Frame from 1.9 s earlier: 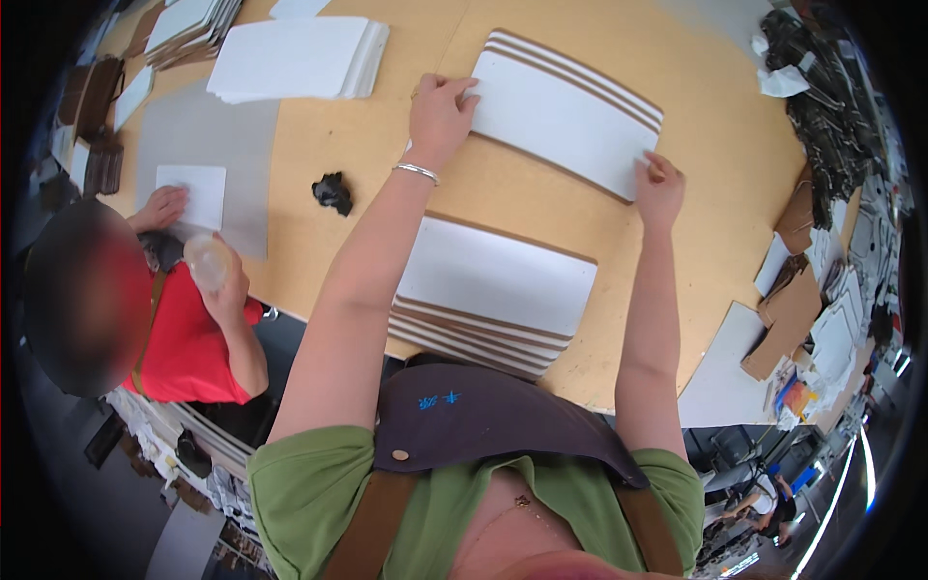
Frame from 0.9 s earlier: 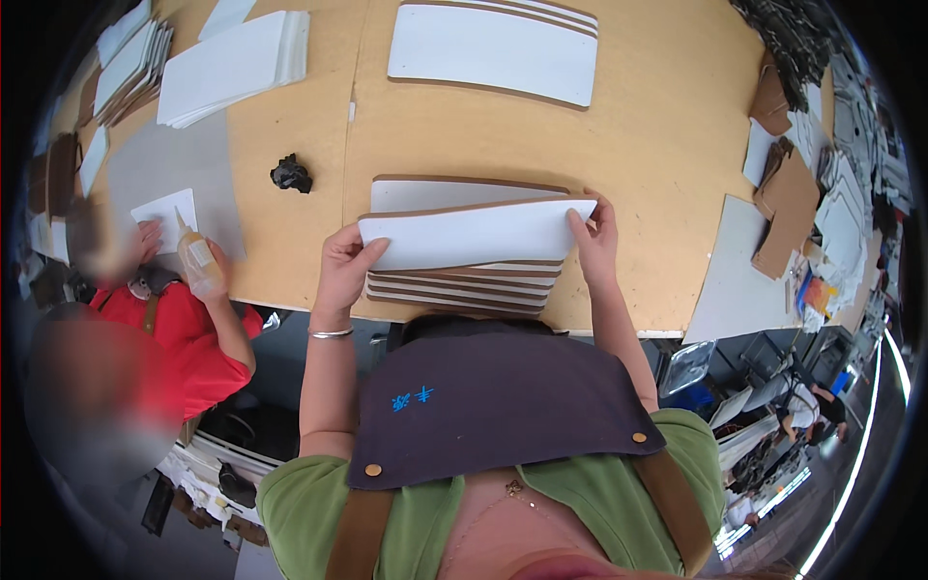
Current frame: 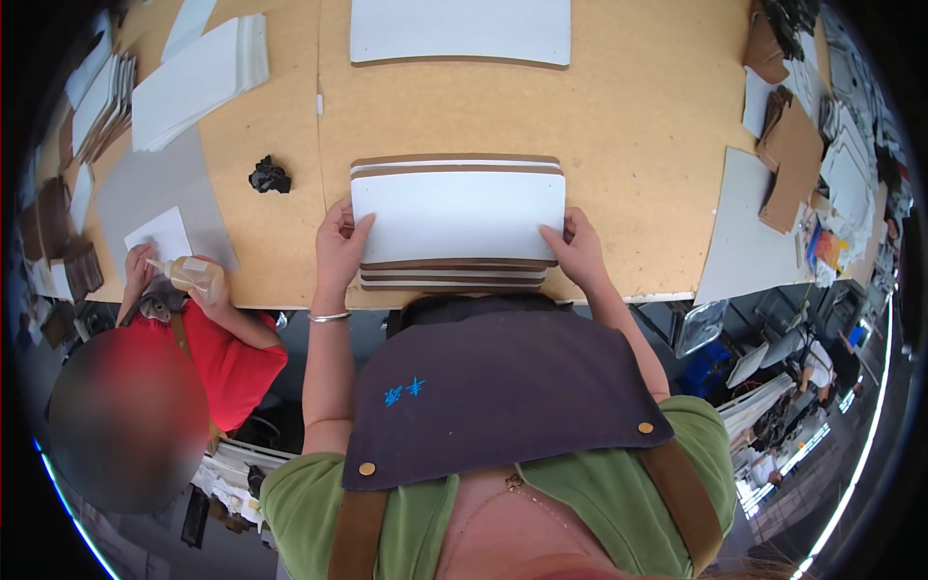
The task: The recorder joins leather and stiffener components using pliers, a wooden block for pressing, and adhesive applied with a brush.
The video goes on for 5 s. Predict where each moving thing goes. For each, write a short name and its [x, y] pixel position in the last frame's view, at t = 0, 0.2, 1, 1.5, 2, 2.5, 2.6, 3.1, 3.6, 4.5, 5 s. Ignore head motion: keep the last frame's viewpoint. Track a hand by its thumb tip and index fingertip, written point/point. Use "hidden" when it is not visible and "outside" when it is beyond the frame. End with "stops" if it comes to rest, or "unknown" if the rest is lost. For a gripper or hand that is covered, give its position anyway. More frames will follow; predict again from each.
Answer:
pair of white panels with brown leather edges: [458, 216] [457, 217] [459, 213] [458, 225] [452, 91] [467, 49] [466, 45] stops
pair of white panels with brown leather edges: hidden hidden hidden hidden [457, 215] [457, 215] [457, 215] [457, 215] [464, 212] [449, 232] [455, 232]
left hand: [371, 219]/[366, 200] [372, 219]/[359, 200] [372, 217]/[349, 204] [375, 218]/[362, 202] [352, 93]/[336, 77] [373, 38]/[355, 23] [373, 35]/[360, 23] [357, 60]/[344, 47] [380, 203]/[358, 183] [370, 224]/[356, 209] [373, 224]/[354, 210]
right hand: [542, 228]/[547, 216] [544, 230]/[560, 211] [551, 196]/[568, 183] [540, 212]/[540, 203] [551, 75]/[557, 76] [557, 42]/[569, 30] [557, 41]/[568, 31] [564, 45]/[578, 36] [557, 188]/[569, 175] [534, 229]/[550, 217] [543, 226]/[561, 213]

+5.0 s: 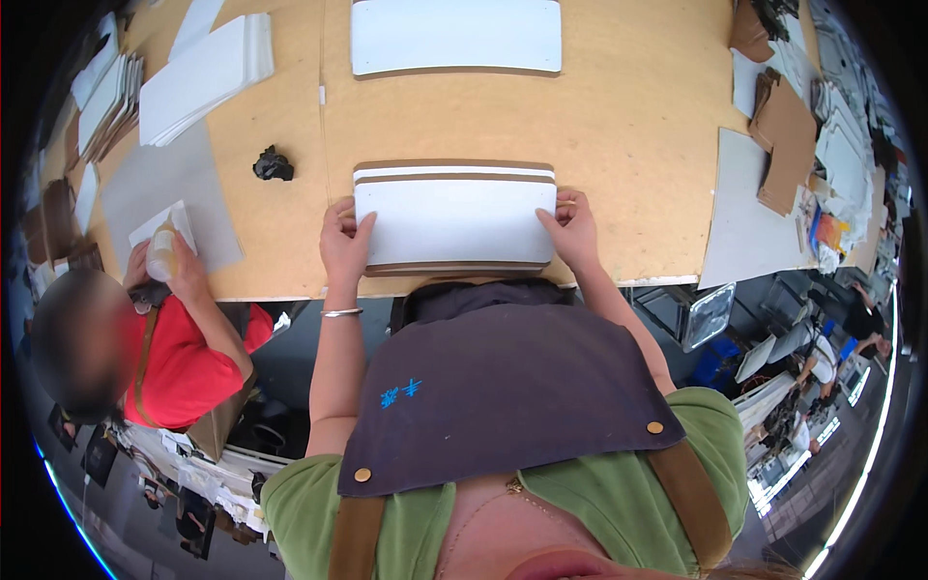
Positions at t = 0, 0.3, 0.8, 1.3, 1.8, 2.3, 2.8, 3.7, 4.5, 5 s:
pair of white panels with brown leather edges: [454, 222] [449, 222] [452, 223] [449, 218] [446, 229] [435, 232] [457, 62] [458, 61] [453, 55] [453, 55]
three white panels with brown leather edges: hidden hidden hidden hidden hidden hidden [445, 221] [445, 221] [460, 200] [466, 203]
left hand: [372, 215]/[353, 203] [368, 221]/[348, 209] [368, 220]/[348, 209] [365, 216]/[345, 198] [369, 244]/[364, 228] [354, 243]/[348, 229] [364, 78]/[352, 66] [371, 74]/[357, 56] [391, 210]/[363, 187] [395, 214]/[376, 183]
right hand: [541, 211]/[558, 199] [534, 209]/[552, 193] [541, 192]/[555, 177] [519, 220]/[522, 198] [522, 218]/[525, 210] [509, 230]/[516, 216] [548, 67]/[558, 61] [550, 61]/[561, 49] [561, 176]/[572, 163] [556, 191]/[552, 183]

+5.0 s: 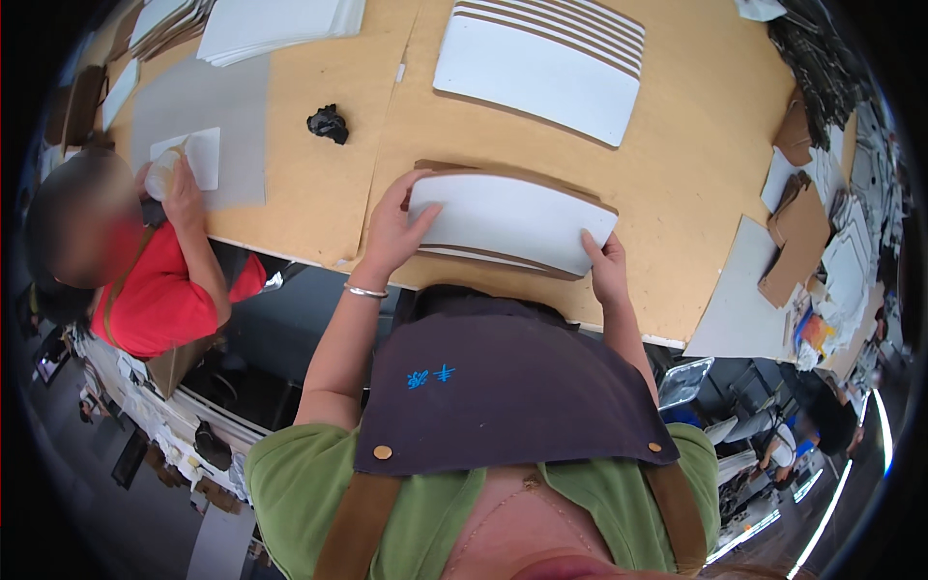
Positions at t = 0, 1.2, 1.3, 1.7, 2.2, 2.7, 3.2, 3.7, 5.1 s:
three white panels with brown leather edges: [510, 220] [501, 232] [500, 232] [501, 233] [500, 233] [498, 238] [497, 237] [501, 237] [535, 112]
left hand: [436, 209]/[426, 174] [418, 225]/[406, 193] [420, 226]/[410, 193] [425, 228]/[417, 201] [423, 228]/[404, 207] [427, 219]/[411, 202] [421, 217]/[407, 193] [425, 215]/[407, 194] [449, 82]/[435, 70]
right hand: [585, 233]/[583, 225] [568, 248]/[581, 246] [567, 247]/[584, 242] [571, 247]/[591, 241] [575, 247]/[596, 241] [571, 239]/[574, 235] [574, 243]/[581, 243] [580, 243]/[592, 239] [615, 120]/[620, 128]

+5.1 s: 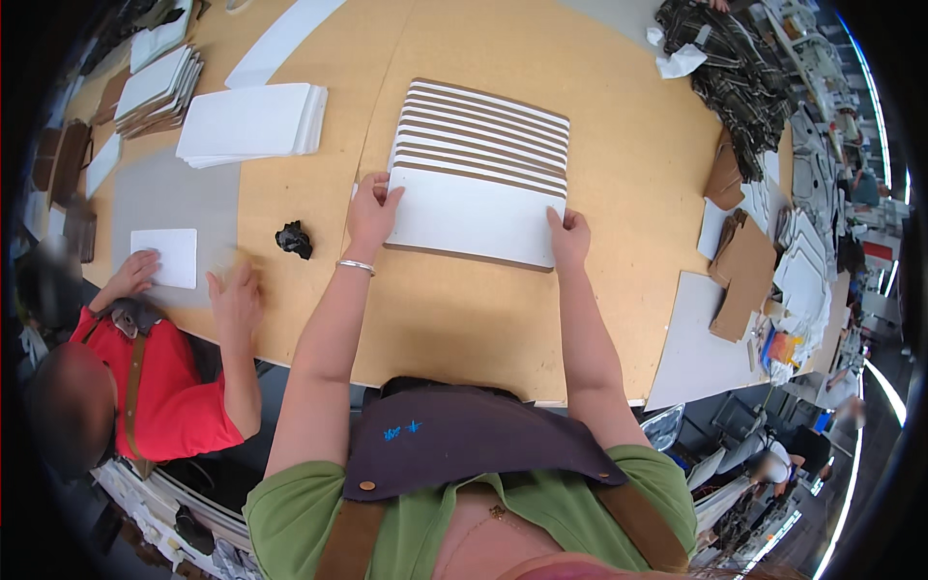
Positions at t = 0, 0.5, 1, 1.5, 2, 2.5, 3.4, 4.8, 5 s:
left hand: [398, 192]/[385, 179] [398, 188]/[387, 175] [397, 195]/[384, 174] [452, 300]/[448, 273] [451, 290]/[448, 264] [687, 333]/[697, 324] [772, 343]/[776, 335] stops
right hand: [550, 209]/[555, 215] [547, 210]/[558, 215] [541, 209]/[559, 213] [574, 280]/[577, 280] [639, 406]/[636, 407] [762, 381]/[759, 383] [794, 355]/[792, 359] [791, 369]/[790, 375] [787, 375]/[787, 381]

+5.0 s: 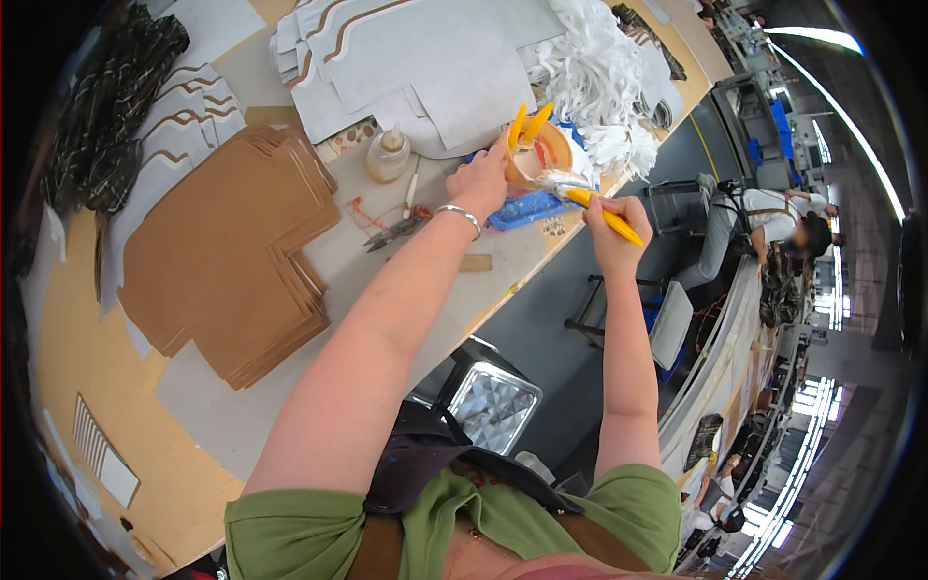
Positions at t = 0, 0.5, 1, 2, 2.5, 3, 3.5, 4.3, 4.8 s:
yellow-handled glue brush: [592, 204] [590, 224] [587, 232] [558, 247] [372, 342] [175, 461] [133, 459] [84, 451] [79, 423]
left hand: [503, 161]/[495, 162] [502, 162]/[496, 162] [500, 160]/[493, 161] [487, 162]/[471, 155] [272, 487]/[270, 478] [251, 553]/[244, 549] [165, 531]/[158, 527] [115, 461]/[102, 450] [115, 464]/[101, 453]
right hand: [589, 197]/[601, 208] [602, 209]/[603, 230] [626, 237]/[605, 234] [579, 239]/[575, 252] [401, 328]/[388, 324] [170, 450]/[172, 443] [130, 449]/[130, 444] [85, 446]/[82, 441] [78, 416]/[78, 412]

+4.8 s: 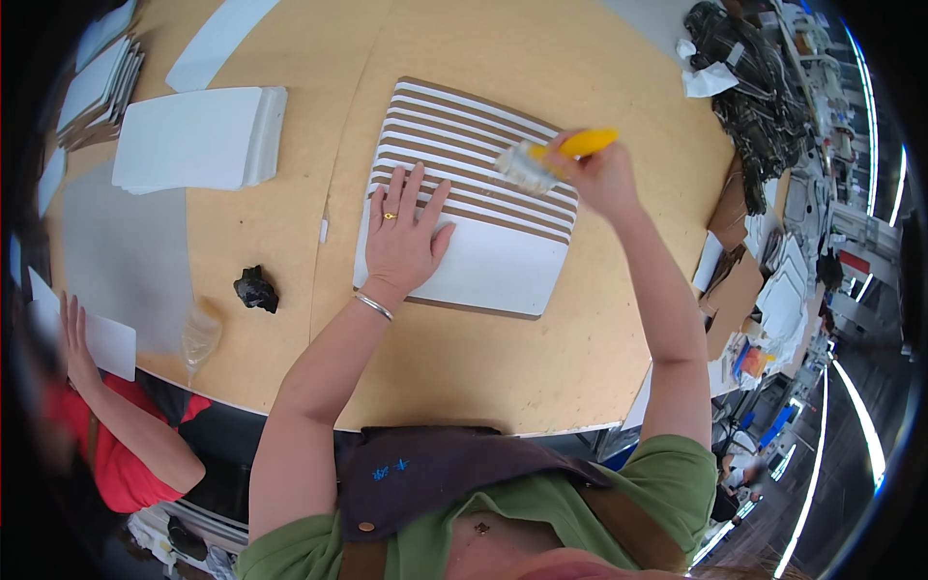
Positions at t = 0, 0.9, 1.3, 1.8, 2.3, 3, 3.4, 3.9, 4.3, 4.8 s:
yellow-handled glue brush: [555, 154] [576, 228] [594, 153] [515, 166] [543, 201] [598, 240] [579, 187] [520, 125] [527, 103] [443, 65]
right hand: [563, 148]/[564, 145] [596, 206]/[600, 203] [580, 174]/[585, 169] [524, 157]/[530, 150] [549, 202]/[551, 196] [594, 244]/[596, 241] [578, 189]/[582, 184] [526, 121]/[531, 114] [509, 121]/[513, 117] [436, 76]/[444, 67]

